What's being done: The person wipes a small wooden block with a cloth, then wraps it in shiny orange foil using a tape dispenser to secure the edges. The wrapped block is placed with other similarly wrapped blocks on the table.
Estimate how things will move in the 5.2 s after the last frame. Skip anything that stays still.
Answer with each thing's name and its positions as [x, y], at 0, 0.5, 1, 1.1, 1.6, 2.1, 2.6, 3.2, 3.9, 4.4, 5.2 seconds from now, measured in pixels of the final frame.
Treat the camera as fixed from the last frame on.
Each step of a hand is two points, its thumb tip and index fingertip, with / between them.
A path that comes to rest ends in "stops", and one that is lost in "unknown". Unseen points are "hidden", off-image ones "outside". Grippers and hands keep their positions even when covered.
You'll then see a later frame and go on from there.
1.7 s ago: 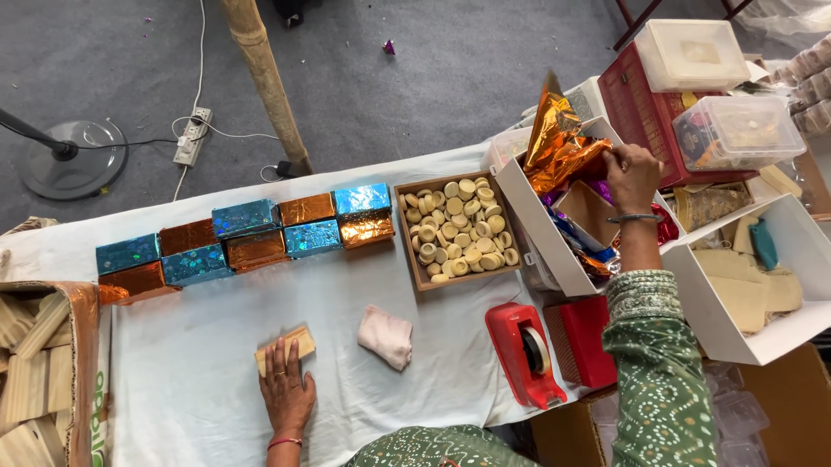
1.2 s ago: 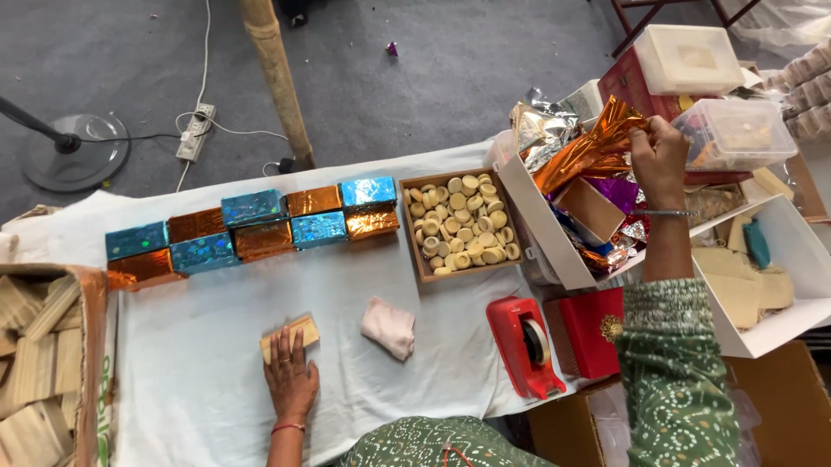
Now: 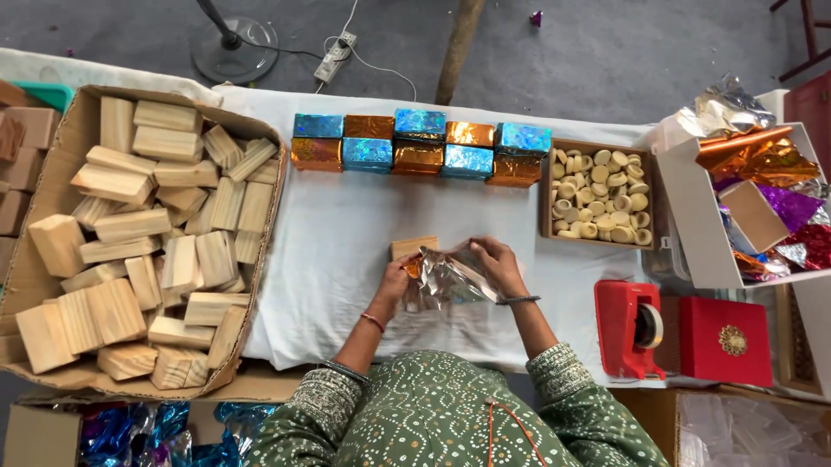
small wooden block: [415, 249] [415, 249] [428, 244] [430, 245] [484, 220] [484, 220] [484, 220] [484, 220] [484, 220] [481, 220] [428, 269]
orange foil sheet with silver back: [441, 279] [426, 289] [421, 302] [423, 303] [422, 291] [423, 288] [429, 267] [420, 272] [424, 276] [424, 277] [423, 269]
left hand: [418, 265]/[424, 253] [398, 277]/[402, 276] [397, 282]/[400, 288] [394, 283]/[399, 284] [400, 273]/[403, 276] [399, 269]/[403, 275] [399, 268]/[398, 272] [373, 263]/[374, 252] [437, 302]/[438, 268] [438, 303]/[437, 267] [421, 299]/[413, 263]
right hand: [474, 243]/[470, 240] [460, 258]/[464, 240] [413, 268]/[412, 232] [417, 262]/[417, 229] [445, 300]/[436, 282] [429, 314]/[420, 299] [438, 285]/[434, 264] [431, 287]/[429, 255] [477, 261]/[475, 247] [480, 235]/[487, 202] [434, 281]/[432, 252]

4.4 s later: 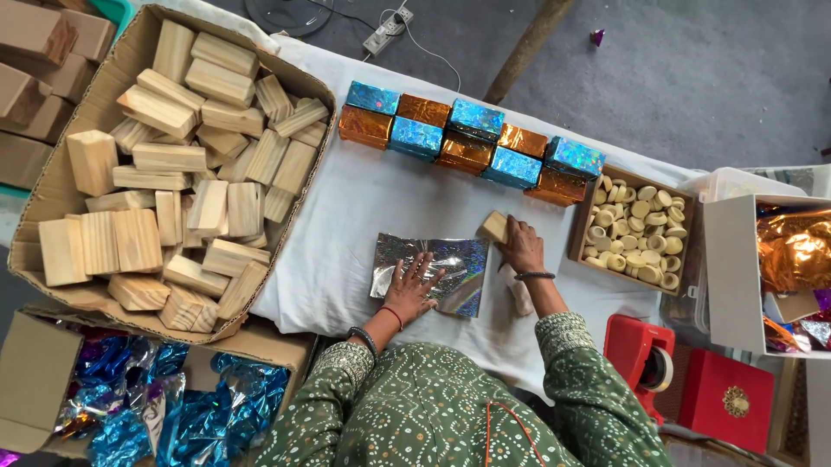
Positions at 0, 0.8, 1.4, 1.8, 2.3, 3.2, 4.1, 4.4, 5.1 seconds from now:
small wooden block: [500, 231] [438, 267] [430, 262] [437, 261] stops
orange foil sheet with silver back: [430, 274] [431, 266] [427, 266] [428, 267] [428, 264] [430, 257] stops
left hand: [438, 302]/[445, 267] [423, 295]/[422, 258] [409, 287]/[407, 251] [417, 286]/[410, 245] [417, 279]/[424, 244] [412, 265]/[406, 261] [408, 260]/[400, 258] [408, 259]/[400, 257] [425, 297]/[432, 267]
right hand: [494, 245]/[509, 215] [441, 281]/[446, 252] [432, 279]/[434, 245] [456, 286]/[465, 248] [460, 294]/[467, 266] [466, 275]/[465, 273] [464, 272]/[473, 258] [458, 288]/[447, 272] [450, 287]/[438, 270]

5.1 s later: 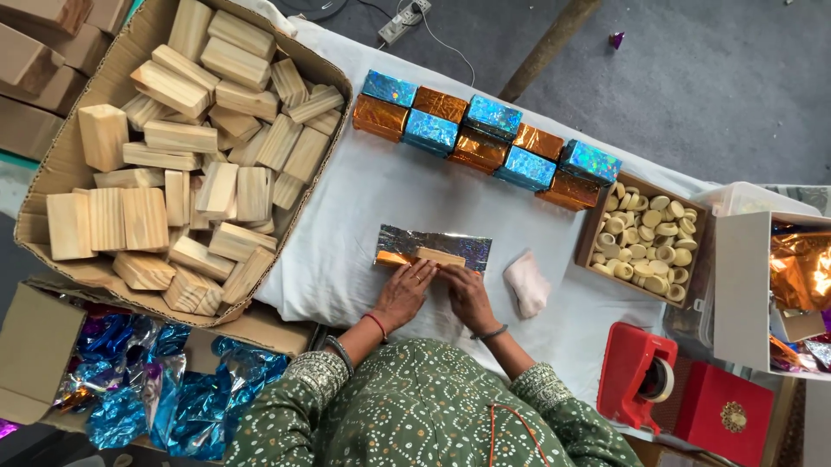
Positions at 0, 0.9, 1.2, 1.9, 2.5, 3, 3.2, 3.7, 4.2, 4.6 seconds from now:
left hand: [426, 296]/[434, 267] [426, 296]/[432, 269] [425, 297]/[431, 267] [417, 249]/[425, 229] [393, 251]/[401, 248] [425, 280]/[421, 270] [424, 276]/[422, 268] [426, 265]/[428, 256] [423, 263]/[423, 253] [416, 291]/[408, 256]
right hand: [452, 287]/[441, 270] [447, 249]/[456, 243] [443, 270]/[444, 259] [448, 280]/[446, 262] [449, 280]/[447, 263] [448, 280]/[446, 264] [447, 280]/[446, 264] [450, 276]/[448, 268] [447, 276]/[449, 252] [449, 277]/[446, 263]

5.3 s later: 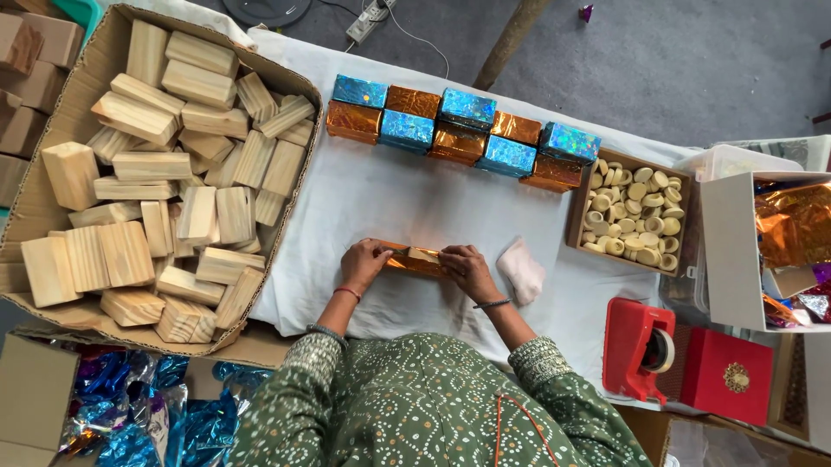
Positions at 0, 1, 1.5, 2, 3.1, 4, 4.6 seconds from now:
left hand: [391, 251]/[382, 253] [429, 289]/[429, 256] [410, 267]/[436, 241] [413, 265]/[428, 251] [425, 265]/[434, 248] stops
right hand: [443, 267]/[438, 253] [443, 267]/[438, 252] [443, 268]/[436, 254] [448, 269]/[439, 255] [460, 267]/[472, 243] [463, 266]/[468, 262] [435, 263]/[445, 246]

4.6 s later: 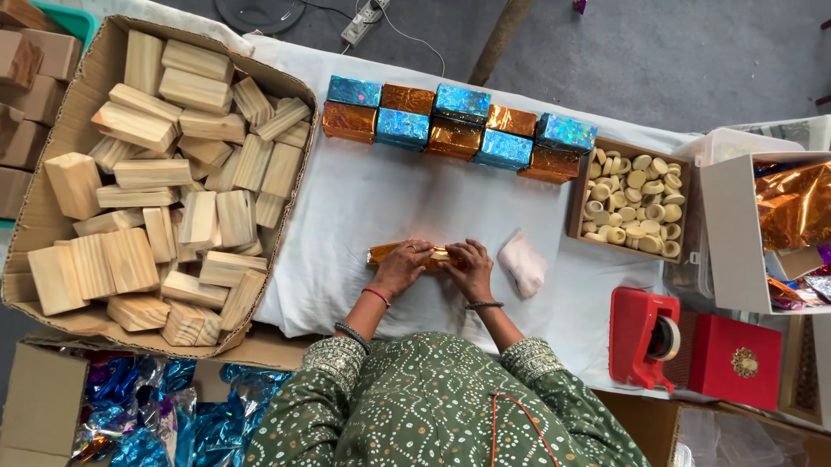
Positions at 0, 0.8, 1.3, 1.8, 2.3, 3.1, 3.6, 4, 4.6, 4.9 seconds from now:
strip of clear tape: hidden hidden hidden hidden hidden [648, 371] [657, 389] [646, 387] [582, 368] [457, 270]
right hand: [439, 265]/[448, 247] [439, 267]/[447, 251] [445, 262]/[450, 246] [482, 278]/[495, 262] [604, 349]/[607, 350] [651, 372]/[658, 372] [656, 392]/[653, 392] [644, 390]/[641, 391] [580, 369]/[580, 373] [462, 280]/[464, 277]

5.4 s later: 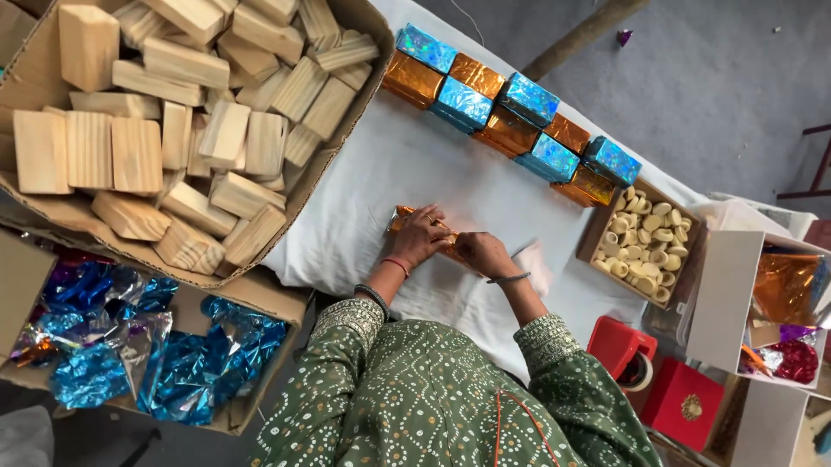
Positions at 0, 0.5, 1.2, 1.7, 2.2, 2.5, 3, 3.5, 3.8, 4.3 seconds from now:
left hand: [448, 244]/[450, 235] [448, 245]/[449, 235] [448, 245]/[451, 236] [448, 246]/[451, 236] [447, 246]/[451, 237] [448, 247]/[452, 237] [450, 245]/[453, 235] [437, 233]/[437, 217] [430, 246]/[429, 208] [434, 221]/[435, 220]
right hand: [460, 248]/[460, 247] [456, 245]/[461, 244] [462, 245]/[462, 246] [462, 243]/[463, 240] [461, 240]/[467, 239] [466, 240]/[472, 229] [479, 250]/[481, 235] [446, 252]/[453, 226] stops

